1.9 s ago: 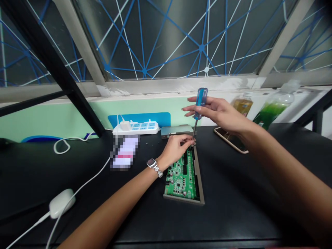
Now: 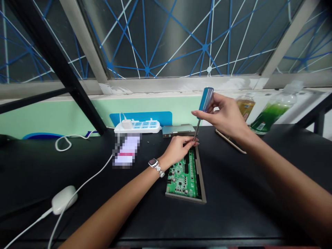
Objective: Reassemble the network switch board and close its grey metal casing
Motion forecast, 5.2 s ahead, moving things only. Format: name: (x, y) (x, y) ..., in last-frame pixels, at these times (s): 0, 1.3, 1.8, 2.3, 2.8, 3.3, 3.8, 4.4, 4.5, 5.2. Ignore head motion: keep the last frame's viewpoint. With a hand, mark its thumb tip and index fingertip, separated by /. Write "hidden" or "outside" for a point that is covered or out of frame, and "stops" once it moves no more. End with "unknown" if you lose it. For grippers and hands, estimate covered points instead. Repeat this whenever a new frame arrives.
blue-handled screwdriver: (203, 110) (223, 134) (227, 135) (226, 136) (224, 137) (205, 117) (189, 112) (183, 110) stops
left hand: (196, 142)/(201, 141) (147, 141)/(149, 144) (168, 147)/(169, 147) (170, 148)/(171, 148) (170, 150)/(172, 149) (172, 144)/(176, 143) (184, 141)/(183, 140) stops
right hand: (194, 113)/(202, 111) (205, 131)/(205, 141) (207, 130)/(206, 139) (206, 131)/(206, 140) (202, 136)/(198, 137) (187, 121)/(190, 128) (176, 126)/(180, 130) (177, 132)/(181, 132) (177, 132)/(181, 131) (177, 132)/(178, 132)

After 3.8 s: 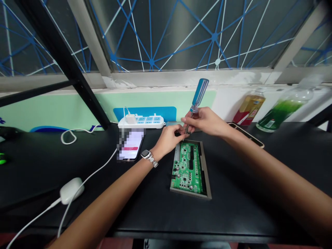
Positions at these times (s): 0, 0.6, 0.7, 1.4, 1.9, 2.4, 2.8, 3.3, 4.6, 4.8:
blue-handled screwdriver: (195, 106) (189, 105) (188, 105) (190, 105) (191, 105) (190, 105) (189, 105) stops
right hand: (182, 121)/(185, 125) (182, 127)/(186, 127) (182, 127)/(186, 126) (182, 127)/(183, 127) (181, 127)/(184, 128) (181, 126)/(185, 128) (181, 126)/(186, 128) (181, 127)/(182, 126) (182, 111)/(185, 108) (181, 112)/(183, 104)

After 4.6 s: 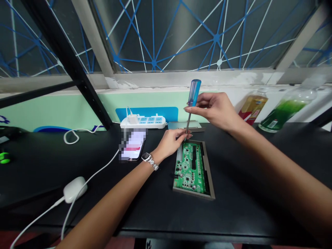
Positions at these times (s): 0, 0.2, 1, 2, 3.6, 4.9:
blue-handled screwdriver: (192, 104) (190, 103) (191, 104) (192, 103) (260, 129) (216, 144)
network switch base with green circuit board: (193, 169) (192, 168) (193, 169) (193, 168) (190, 174) (180, 141)
grey metal casing cover: (184, 126) (184, 126) (184, 126) (184, 126) (184, 126) (215, 111)
left hand: (188, 134)/(192, 133) (188, 135)/(191, 134) (187, 136)/(192, 136) (187, 136)/(192, 136) (203, 169)/(208, 164) (168, 127)/(167, 129)
right hand: (185, 110)/(187, 107) (183, 111)/(185, 103) (183, 112)/(188, 104) (185, 109)/(190, 100) (246, 136)/(236, 120) (224, 105)/(217, 109)

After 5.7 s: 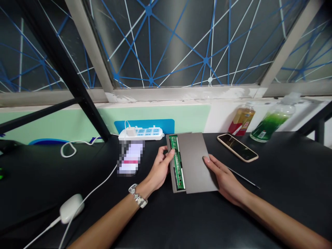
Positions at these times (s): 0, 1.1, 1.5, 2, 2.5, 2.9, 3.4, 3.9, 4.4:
blue-handled screwdriver: (236, 174) (236, 174) (236, 174) (236, 174) (236, 174) (236, 174) (236, 174) (236, 174) (212, 157)
network switch base with green circuit board: (177, 165) (185, 181) (176, 169) (178, 171) (183, 173) (183, 173) (183, 173) (184, 170) (186, 167)
left hand: (175, 150)/(172, 150) (152, 170)/(161, 157) (170, 184)/(167, 158) (161, 169)/(160, 162) (176, 153)/(177, 151) (186, 159)/(189, 156) (186, 164)/(188, 164) (185, 163)/(187, 165) (186, 182)/(186, 180)
right hand: (206, 158)/(199, 153) (203, 188)/(180, 181) (187, 182)/(169, 172) (162, 153)/(164, 152) (179, 149)/(178, 151) (190, 157)/(187, 161) (189, 161)/(188, 165) (198, 165)/(189, 160) (219, 164)/(219, 160)

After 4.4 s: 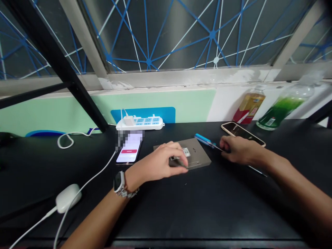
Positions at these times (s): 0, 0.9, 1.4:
blue-handled screwdriver: (215, 146) (219, 133) (247, 128)
left hand: (187, 170)/(187, 169) (183, 172)/(190, 165) (193, 169)/(194, 163)
right hand: (222, 153)/(222, 149) (207, 155)/(208, 149) (225, 138)/(231, 138)

